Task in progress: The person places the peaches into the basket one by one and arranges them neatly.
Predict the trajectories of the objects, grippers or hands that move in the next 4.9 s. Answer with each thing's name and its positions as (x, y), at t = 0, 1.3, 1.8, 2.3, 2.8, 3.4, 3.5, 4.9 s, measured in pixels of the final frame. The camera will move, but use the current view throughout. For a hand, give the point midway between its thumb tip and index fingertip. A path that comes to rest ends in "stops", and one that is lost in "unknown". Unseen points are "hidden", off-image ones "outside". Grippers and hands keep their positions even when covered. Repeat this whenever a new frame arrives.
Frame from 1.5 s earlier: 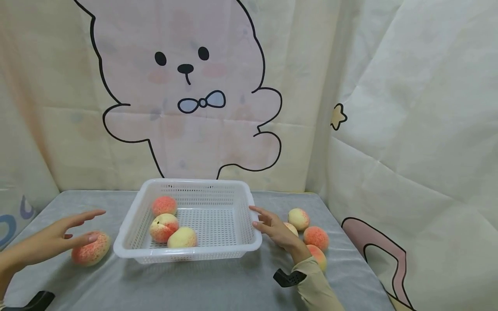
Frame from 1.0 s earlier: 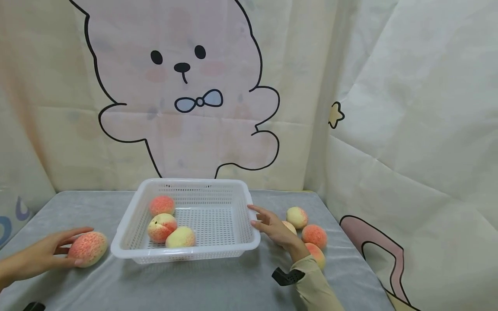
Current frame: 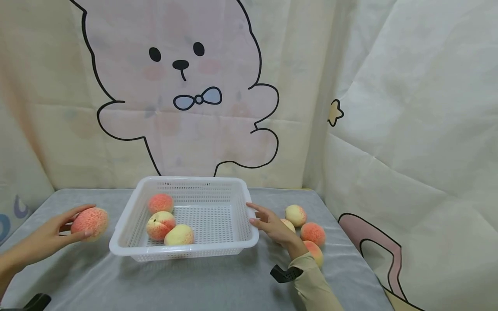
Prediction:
pink and yellow peach: (90, 224) (133, 196) (150, 193) (166, 191) (177, 193) (182, 193) (182, 192) (187, 204)
left hand: (95, 219) (139, 195) (155, 191) (172, 191) (184, 192) (188, 190) (189, 190) (193, 203)

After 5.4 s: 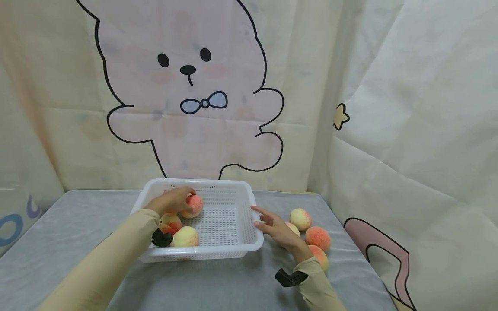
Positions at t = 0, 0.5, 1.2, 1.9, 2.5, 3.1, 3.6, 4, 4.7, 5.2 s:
left hand: (197, 204) (196, 204) (197, 204) (197, 203) (193, 192) (181, 190) (168, 192) (154, 194) (143, 205) (144, 209)
right hand: (255, 216) (255, 216) (255, 216) (255, 216) (255, 216) (255, 216) (255, 216) (255, 216) (255, 216) (265, 210)

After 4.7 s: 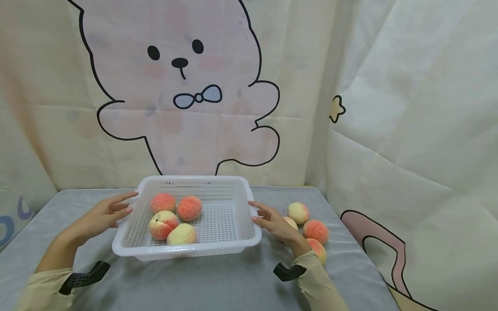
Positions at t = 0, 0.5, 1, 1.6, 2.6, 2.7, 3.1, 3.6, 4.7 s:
pale yellow peach with pink blush: (290, 225) (290, 225) (290, 225) (290, 225) (283, 227) (282, 224) (279, 212) (265, 205) (215, 217)
right hand: (253, 211) (263, 205) (284, 206) (287, 221) (282, 226) (282, 222) (280, 211) (269, 203) (216, 214)

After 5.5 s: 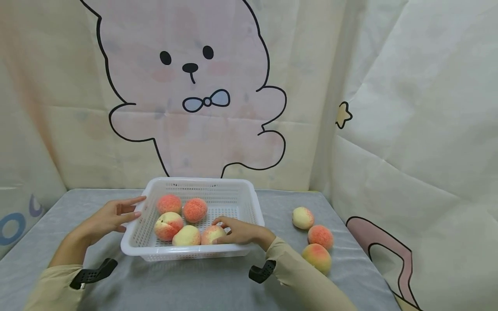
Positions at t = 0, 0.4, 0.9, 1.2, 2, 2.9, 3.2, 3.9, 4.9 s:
right hand: (215, 235) (215, 232) (222, 217) (239, 208) (284, 201) (321, 214) (329, 220) (331, 232) (324, 230)

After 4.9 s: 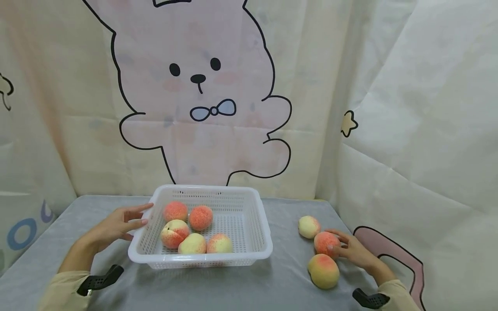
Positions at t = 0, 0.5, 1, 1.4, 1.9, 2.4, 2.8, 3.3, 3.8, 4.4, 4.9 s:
reddish pink peach: (327, 244) (318, 226) (298, 223) (281, 222) (258, 219) (234, 218) (226, 218) (224, 217) (222, 214) (223, 219) (222, 221)
right hand: (331, 240) (322, 224) (301, 221) (283, 219) (259, 214) (236, 213) (229, 213) (225, 210) (224, 210) (224, 213) (224, 216)

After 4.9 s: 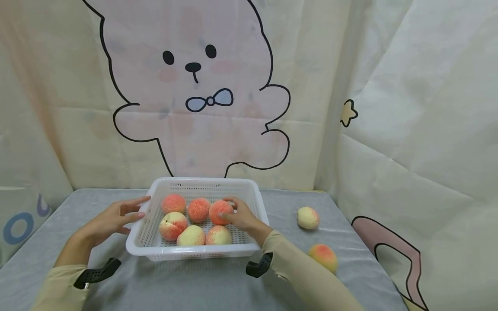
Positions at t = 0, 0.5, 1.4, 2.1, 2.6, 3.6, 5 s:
right hand: (223, 208) (222, 211) (222, 213) (229, 205) (236, 198) (287, 186) (317, 208)

